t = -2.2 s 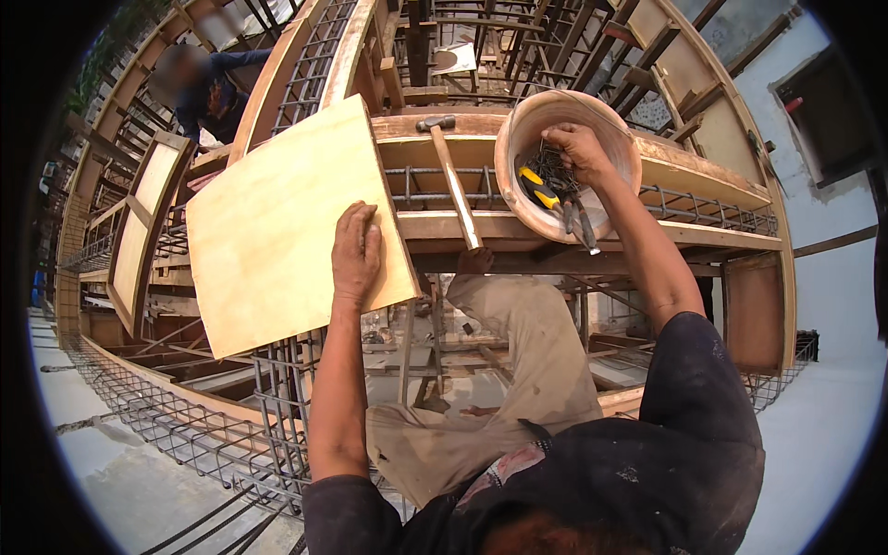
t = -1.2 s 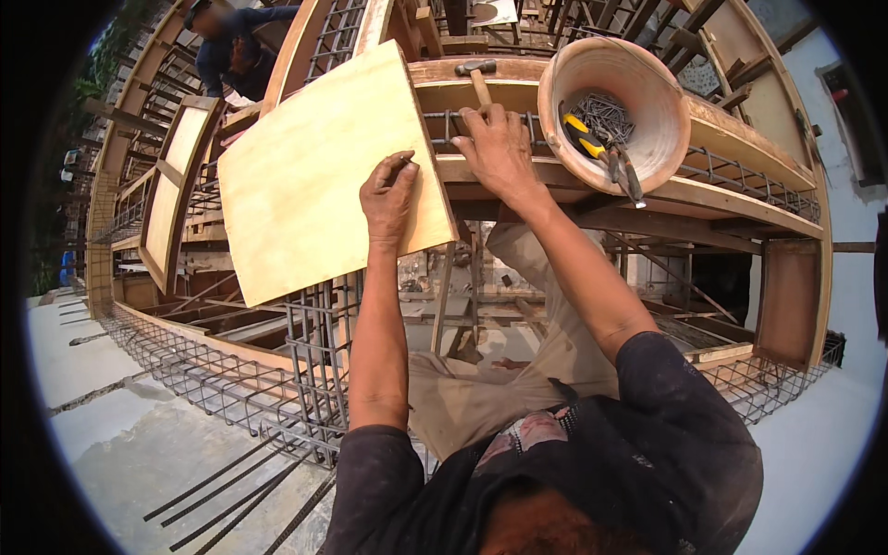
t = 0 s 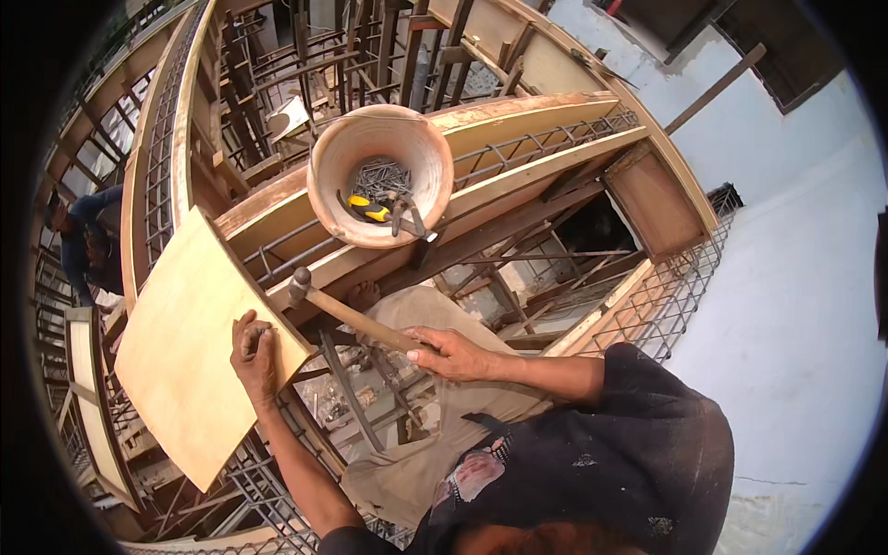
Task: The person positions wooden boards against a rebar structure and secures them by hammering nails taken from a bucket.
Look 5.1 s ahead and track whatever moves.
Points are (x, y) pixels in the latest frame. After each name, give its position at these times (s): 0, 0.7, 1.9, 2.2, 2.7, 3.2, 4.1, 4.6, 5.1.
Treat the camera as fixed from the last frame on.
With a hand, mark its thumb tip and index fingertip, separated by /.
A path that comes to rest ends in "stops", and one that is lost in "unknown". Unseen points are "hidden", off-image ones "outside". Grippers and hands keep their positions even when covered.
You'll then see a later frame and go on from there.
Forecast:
ball-peen hammer with wooden handle: (361, 323) (568, 259) (328, 321) (323, 328) (365, 333) (384, 353) (344, 273) (332, 313) (315, 280)
single steel nail: (262, 329) (281, 311) (280, 314) (281, 315) (284, 321) (287, 327) hidden hidden hidden
left hand: (268, 333)/(268, 327) (283, 314)/(283, 311) (284, 322)/(279, 315) (288, 325)/(281, 318) (266, 302)/(263, 286) (278, 273)/(269, 288) (283, 267)/(271, 289) (289, 263)/(276, 281) (283, 273)/(272, 286)
right hand: (411, 356)/(400, 337) (569, 300)/(564, 305) (390, 344)/(390, 323) (387, 345)/(387, 321) (412, 362)/(418, 362) (428, 389)/(432, 386) (382, 343)/(392, 318) (391, 322)/(392, 297) (387, 312)/(391, 293)

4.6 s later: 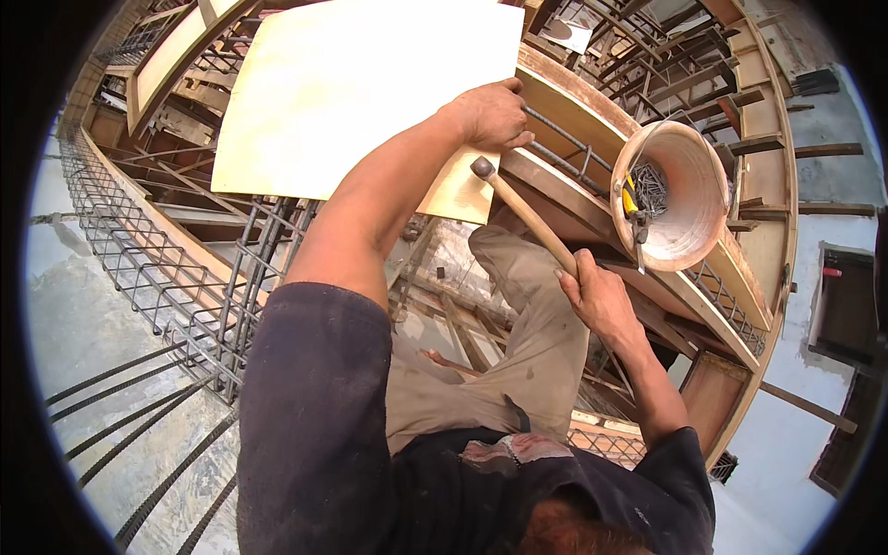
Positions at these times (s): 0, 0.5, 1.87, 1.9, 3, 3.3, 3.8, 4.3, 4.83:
plywood panel with wooden battens: (368, 97) (344, 104) (366, 100) stops
ball-peen hammer with wooden handle: (527, 218) (552, 184) (581, 261) (575, 260) (549, 322) (535, 313) (543, 288) (568, 279) (658, 245)
small bunch of steel nails: hidden hidden hidden hidden hidden hidden (656, 171) (662, 162) (551, 282)
left hand: (526, 140)/(494, 136) (511, 140)/(486, 135) (504, 128)/(504, 103) (495, 124)/(497, 92) (650, 178)/(651, 180) (643, 180)/(637, 180) (658, 175)/(655, 174) (666, 154)/(660, 162) (561, 288)/(552, 281)
right hand: (562, 280)/(580, 265) (575, 273)/(589, 264) (547, 316)/(547, 311) (543, 318)/(540, 313) (526, 349)/(521, 340) (521, 348)/(514, 335) (524, 337)/(515, 318) (537, 331)/(533, 313) (574, 297)/(571, 289)

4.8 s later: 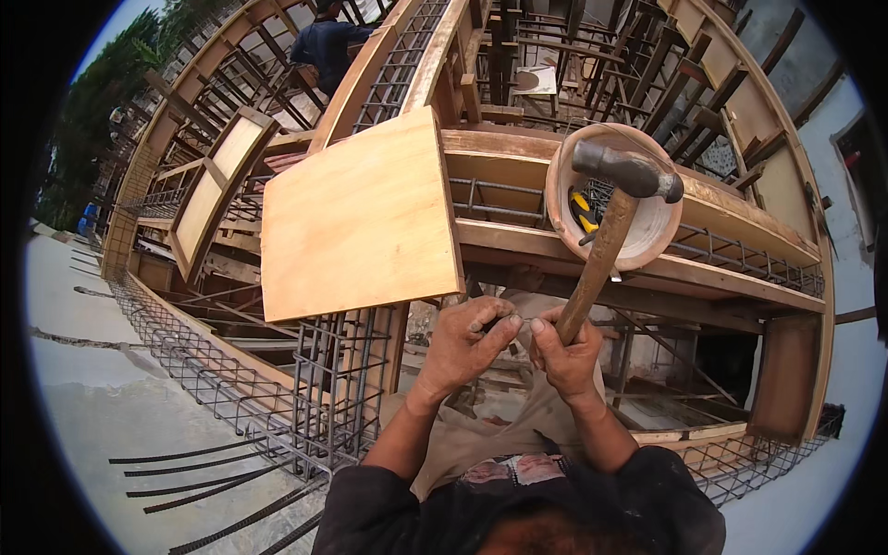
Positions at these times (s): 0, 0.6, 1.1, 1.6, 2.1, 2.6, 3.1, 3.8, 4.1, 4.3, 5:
plywood panel with wooden battens: (361, 222) (361, 222) (361, 222) (361, 222) (364, 220) (322, 258) (323, 269) (322, 265) (323, 266) stops
ball-peen hammer with wooden handle: (602, 250) (593, 241) (502, 274) (485, 238) (439, 142) (358, 211) (384, 241) (428, 248) (430, 249) (444, 249) (484, 263)
small bunch of steel nails: (508, 318) (465, 337) (462, 330) (405, 325) hidden hidden hidden (346, 271) (398, 231) (408, 232) (410, 224)
left hand: (515, 320)/(512, 317) (451, 335)/(454, 325) (457, 321)/(463, 318) (387, 321)/(391, 325) (330, 308)/(335, 308) (265, 340)/(273, 336) (281, 342)/(287, 342) (349, 266)/(347, 264) (403, 229)/(404, 227) (410, 230)/(409, 227) (411, 226)/(408, 222)
right hand: (536, 324)/(536, 318) (506, 327)/(509, 324) (473, 335)/(475, 336) (461, 300)/(467, 300) (436, 187)/(441, 177) (373, 270)/(388, 247) (382, 294)/(399, 272) (402, 298)/(415, 281) (404, 298)/(417, 282) (423, 298)/(435, 285) (506, 320)/(510, 302)

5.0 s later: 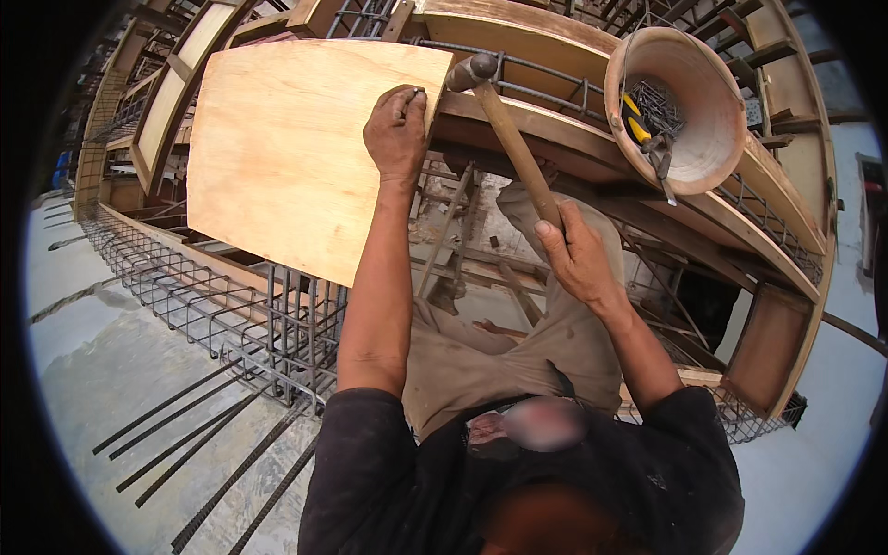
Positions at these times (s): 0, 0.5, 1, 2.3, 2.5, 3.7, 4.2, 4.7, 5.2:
ball-peen hammer with wooden handle: (516, 150) (487, 114) (487, 126) (464, 156) (466, 153) (596, 61) (577, 107) (508, 94) (516, 111)
left hand: (419, 96)/(414, 91) (426, 96)/(421, 90) (430, 98)/(426, 94) (427, 129)/(396, 95) (427, 129)/(397, 95) (441, 129)/(408, 96) stops
right hand: (540, 225)/(542, 203) (526, 188)/(539, 171) (527, 181)/(550, 172) (464, 183)/(445, 208) (465, 181)/(447, 205) (547, 194)/(565, 182) (540, 172)/(558, 165) (543, 155)/(563, 154) (537, 165)/(557, 154)

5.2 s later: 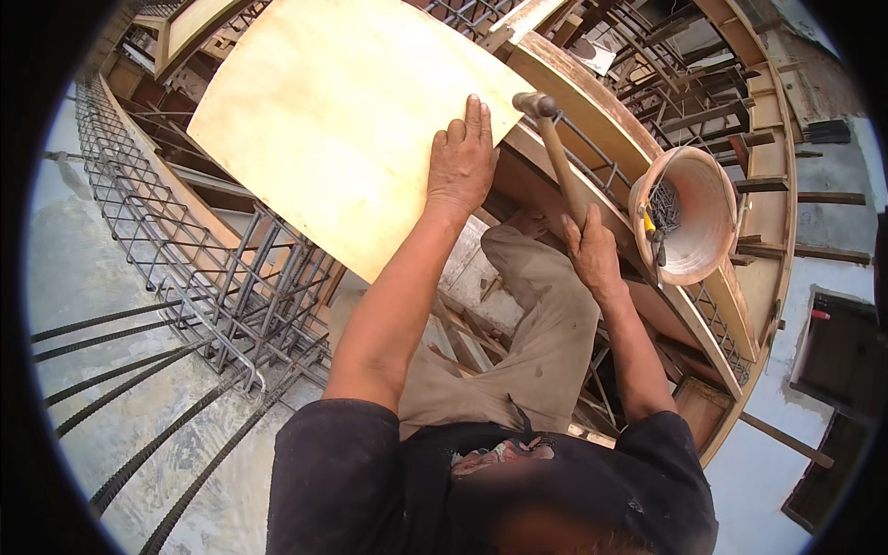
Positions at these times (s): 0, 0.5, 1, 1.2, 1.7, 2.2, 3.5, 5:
ball-peen hammer with wooden handle: (561, 166) (571, 191) (547, 196) (534, 206) (519, 230) (483, 264) (516, 173) (541, 134)
small bunch of steel nails: hidden hidden (430, 150) (497, 261) (468, 289) (408, 173) (431, 111) (420, 108)
left hand: (488, 149)/(477, 106) (484, 148)/(478, 109) (441, 161)/(432, 129) (502, 260)/(499, 230) (467, 282)/(463, 275) (406, 176)/(405, 169) (435, 112)/(433, 105) (418, 114)/(416, 102)
right hand: (562, 219)/(577, 215) (556, 247)/(564, 248) (500, 260)/(502, 251) (491, 277)/(491, 270) (488, 300)/(489, 296) (467, 302)/(473, 303) (514, 243)/(526, 222) (539, 209)/(562, 193)

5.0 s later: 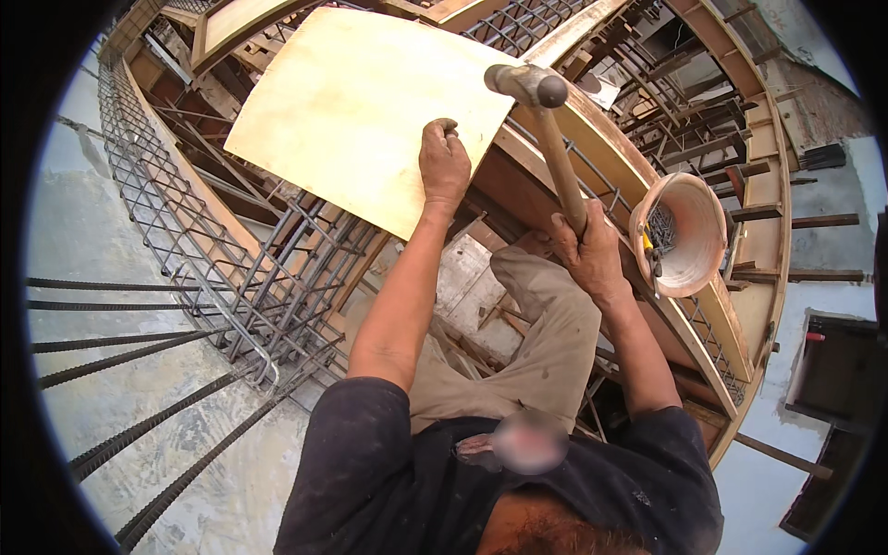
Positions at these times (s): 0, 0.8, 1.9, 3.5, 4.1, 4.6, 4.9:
plywood panel with wooden battens: (368, 114) (368, 114) (368, 114) (374, 118) (373, 122) (380, 114) (345, 122)
ball-peen hammer with wooden handle: (558, 160) (572, 136) (572, 140) (589, 165) stops
left hand: (450, 136)/(449, 125) (454, 146)/(451, 137) (453, 142)/(451, 135) (375, 151)/(369, 146) (366, 200)/(366, 197) (374, 184)/(378, 174) (348, 208)/(336, 168)
right hand: (555, 222)/(574, 209) (559, 220)/(576, 214) (557, 211)/(571, 208) (429, 185)/(447, 184) (430, 185)/(433, 170) (463, 172)/(447, 150) (494, 175)/(442, 156)

